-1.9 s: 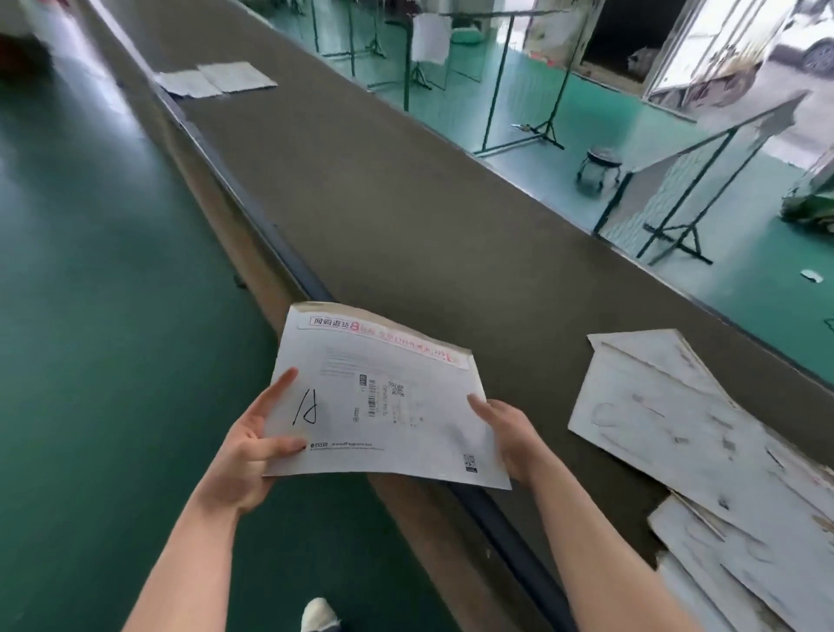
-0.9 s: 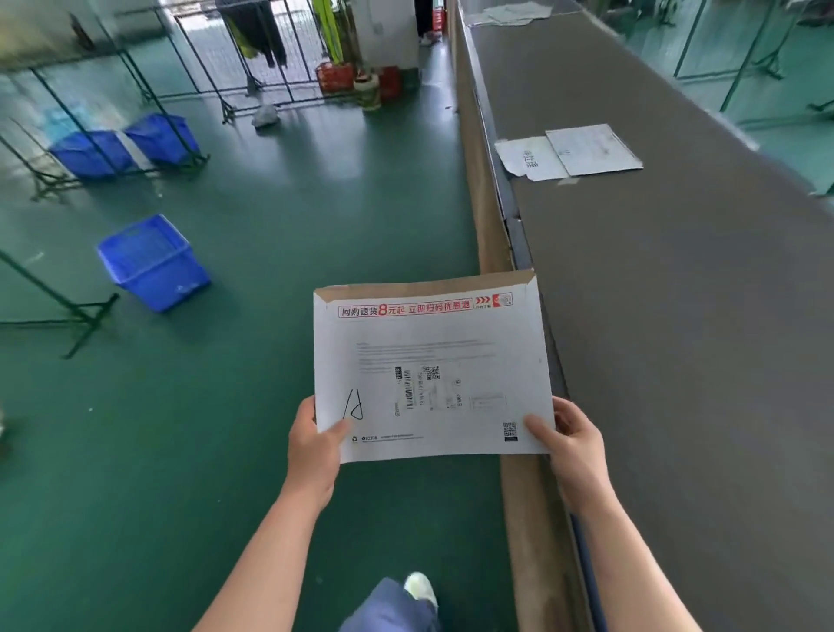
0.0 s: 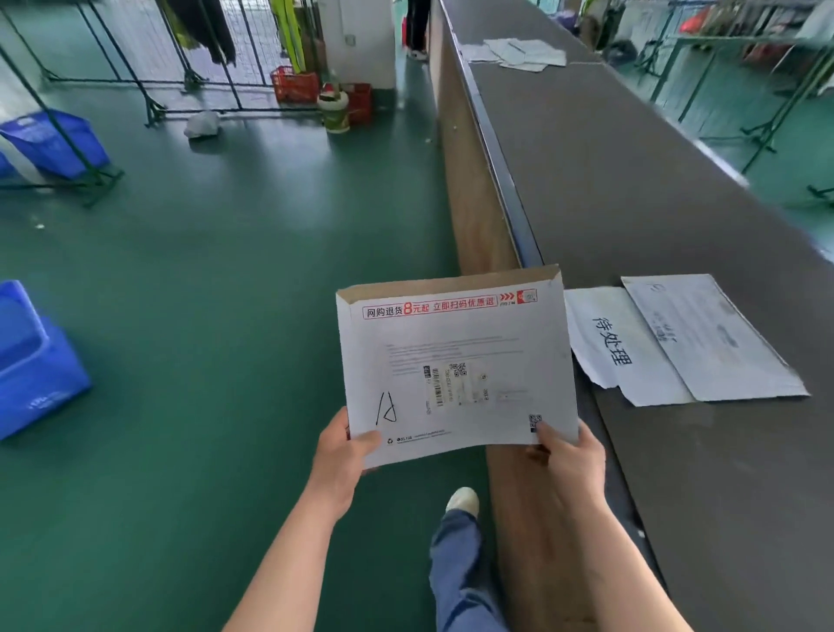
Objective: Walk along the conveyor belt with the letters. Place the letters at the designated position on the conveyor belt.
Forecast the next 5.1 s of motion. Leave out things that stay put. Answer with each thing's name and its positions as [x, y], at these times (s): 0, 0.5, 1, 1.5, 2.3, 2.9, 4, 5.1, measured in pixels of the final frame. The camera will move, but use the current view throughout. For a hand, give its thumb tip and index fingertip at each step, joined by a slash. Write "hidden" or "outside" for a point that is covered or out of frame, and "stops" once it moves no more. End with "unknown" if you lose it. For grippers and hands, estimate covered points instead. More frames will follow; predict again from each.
white envelope marked A: [456, 367] [400, 159] [376, 77] [428, 51] [427, 16] [501, 12] [516, 15] hidden
left hand: [378, 435]/[382, 407] [345, 233]/[348, 213] [340, 134]/[344, 120] [391, 83]/[396, 78] [400, 44]/[403, 44] [466, 38]/[469, 39] [479, 58]/[479, 59] [383, 139]/[379, 142]
right hand: [537, 428]/[539, 420] [467, 209]/[470, 206] [434, 127]/[433, 125] [464, 102]/[465, 102] [452, 55]/[450, 59] [504, 49]/[502, 49] [456, 65]/[457, 67] [354, 144]/[356, 144]

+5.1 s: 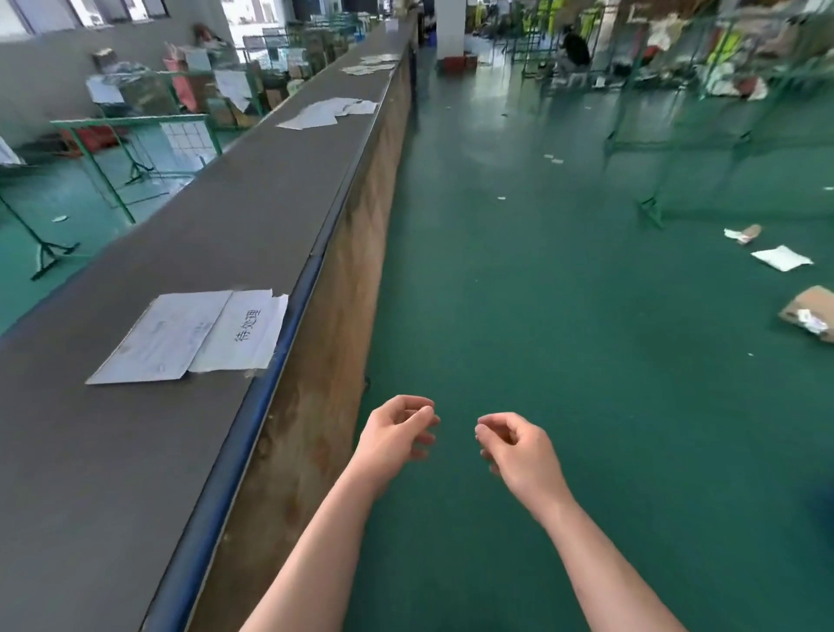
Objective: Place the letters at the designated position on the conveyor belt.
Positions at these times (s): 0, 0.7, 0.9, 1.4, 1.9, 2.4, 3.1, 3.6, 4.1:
left hand: [426, 412]/[432, 411] [471, 203]/[475, 202] [451, 184]/[454, 182] [448, 141]/[451, 141] [437, 98]/[438, 97] [416, 77]/[417, 76] [413, 67]/[414, 66] [408, 55]/[409, 54] [422, 50]/[422, 50]
right hand: [479, 429]/[476, 427] [503, 208]/[502, 208] [478, 183]/[477, 183] [476, 145]/[475, 145] [453, 101]/[452, 102] [429, 87]/[428, 87] [427, 63]/[426, 63] [418, 56]/[417, 57] [432, 50]/[431, 51]

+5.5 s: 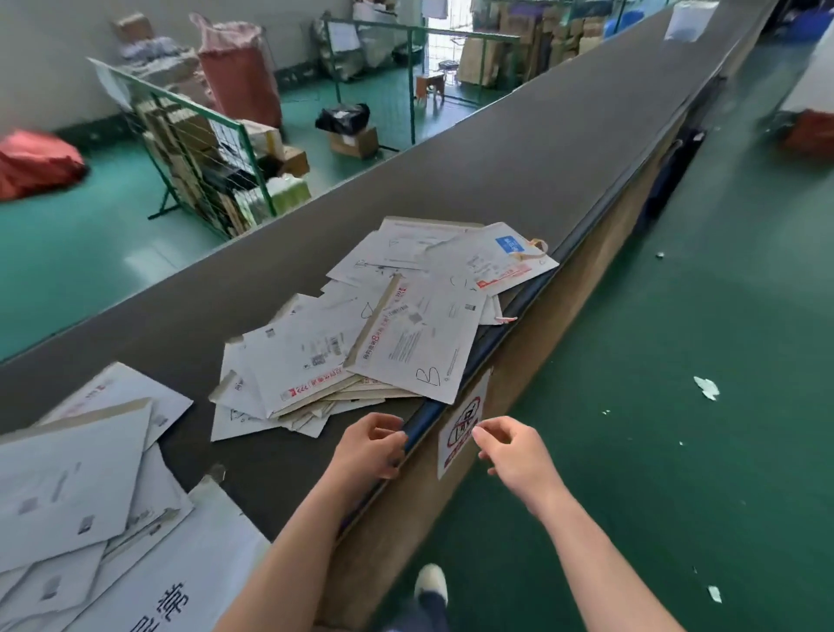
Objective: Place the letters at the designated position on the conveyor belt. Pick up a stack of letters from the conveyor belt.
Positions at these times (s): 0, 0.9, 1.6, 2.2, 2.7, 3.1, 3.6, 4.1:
white envelope marked B with slanted label: [417, 336] [426, 328] [381, 285] [308, 383] [296, 393] [295, 399] [264, 374] [337, 340]
white envelope marked D: [308, 354] [308, 354] [329, 343] [346, 333] [342, 330] [341, 335] [324, 286] [399, 370]
left hand: [403, 437]/[403, 427] [380, 343]/[368, 344] [405, 325]/[390, 330] [325, 425]/[306, 427] [298, 442]/[284, 435] [298, 445]/[285, 441] [277, 421]/[251, 418] [325, 393]/[310, 391]
right hand: [474, 428]/[472, 430] [466, 344]/[474, 349] [426, 305]/[419, 299] [380, 327]/[394, 325] [372, 351]/[404, 325] [372, 356]/[391, 338] [365, 276]/[355, 273] [403, 291]/[391, 296]

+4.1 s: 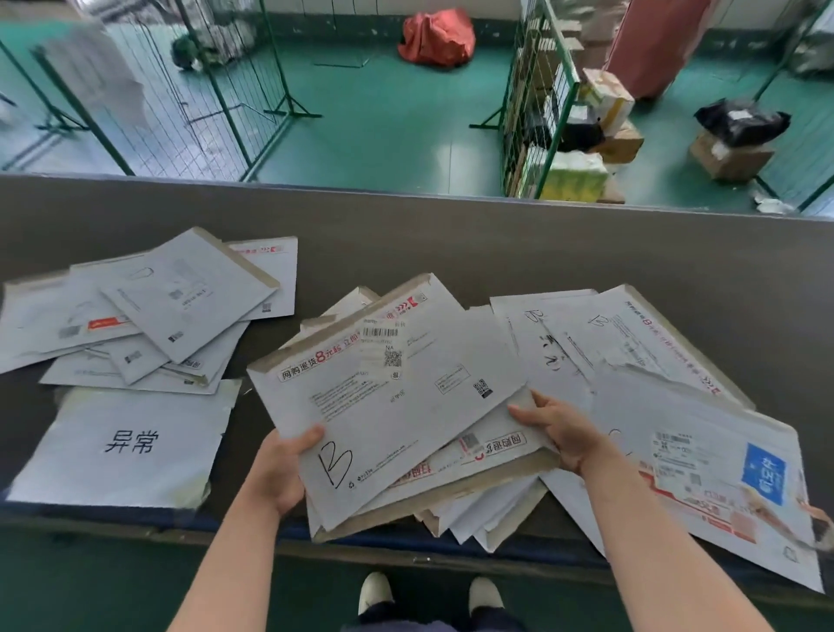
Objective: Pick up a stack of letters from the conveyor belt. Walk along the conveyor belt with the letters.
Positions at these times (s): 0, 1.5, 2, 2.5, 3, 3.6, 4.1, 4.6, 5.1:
white envelope marked B with slanted label: [388, 391] [419, 474] [445, 457] [432, 448] [173, 601] outside outside outside outside
white envelope marked D: [437, 466] [476, 527] [499, 518] [473, 508] outside outside outside outside outside
white envelope marked B with straight label: [639, 341] [542, 343] [534, 348] [398, 251] [134, 319] outside outside outside outside
left hand: [323, 429]/[328, 408] [366, 516]/[355, 506] [397, 490]/[387, 481] [372, 476]/[370, 464] outside outside outside outside outside
right hand: [506, 410]/[495, 399] [564, 344]/[586, 322] [580, 340]/[605, 317] [482, 216]/[471, 215] [159, 281]/[148, 271] outside outside outside outside

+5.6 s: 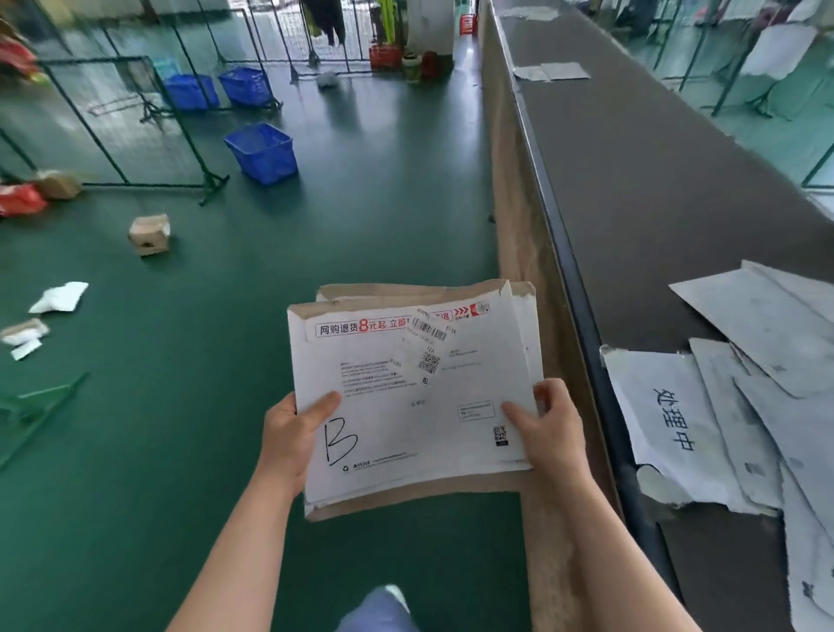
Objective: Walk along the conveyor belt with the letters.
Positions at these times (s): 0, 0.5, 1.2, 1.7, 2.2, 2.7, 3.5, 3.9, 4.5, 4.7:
white envelope marked B with slanted label: [414, 397] [417, 194] [457, 112] [439, 80] [495, 67] [536, 45] [571, 40] [571, 40] hidden hidden
white envelope marked D: [424, 489] [391, 253] [441, 139] [427, 99] [475, 79] [511, 57] [528, 46] [520, 56] [503, 76] [499, 95]
white envelope marked B with straight label: [521, 319] [335, 194] [410, 91] [444, 64] [467, 45] [499, 38] [543, 27] [540, 35] [534, 54] [517, 84]
left hand: [340, 398]/[338, 389] [356, 239]/[353, 242] [413, 120]/[415, 126] [403, 85]/[405, 88] [461, 63]/[463, 69] [501, 42]/[502, 46] [521, 34]/[523, 40] unknown
right hand: [503, 401]/[525, 388] [458, 207]/[462, 204] [489, 122]/[490, 121] [464, 88]/[463, 89] [511, 78]/[511, 79] [548, 55]/[548, 55] [564, 62]/[566, 72] unknown

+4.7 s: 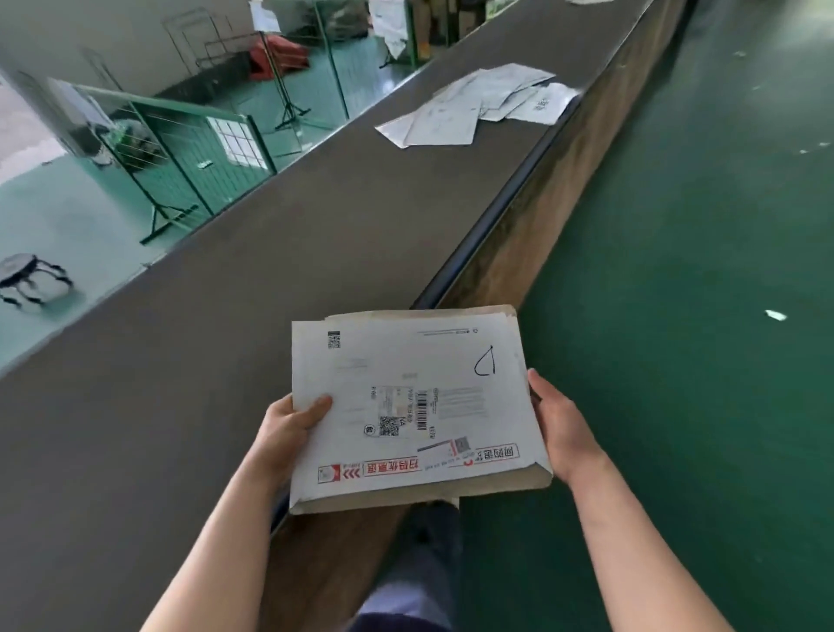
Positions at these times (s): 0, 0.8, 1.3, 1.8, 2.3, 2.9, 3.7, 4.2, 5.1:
white envelope marked D: [414, 412] [624, 132] [660, 43] outside outside outside outside outside outside
white envelope marked B with straight label: [417, 313] [634, 116] [640, 35] outside outside outside outside outside outside
left hand: [334, 401]/[336, 400] [568, 155]/[565, 162] [606, 74]/[604, 78] [637, 30]/[636, 35] [696, 1]/outside outside outside outside outside
right hand: [527, 370]/[495, 376] [681, 184]/[695, 171] [704, 87]/[700, 94] [699, 30]/[701, 27] [747, 2]/[743, 1] outside outside outside outside

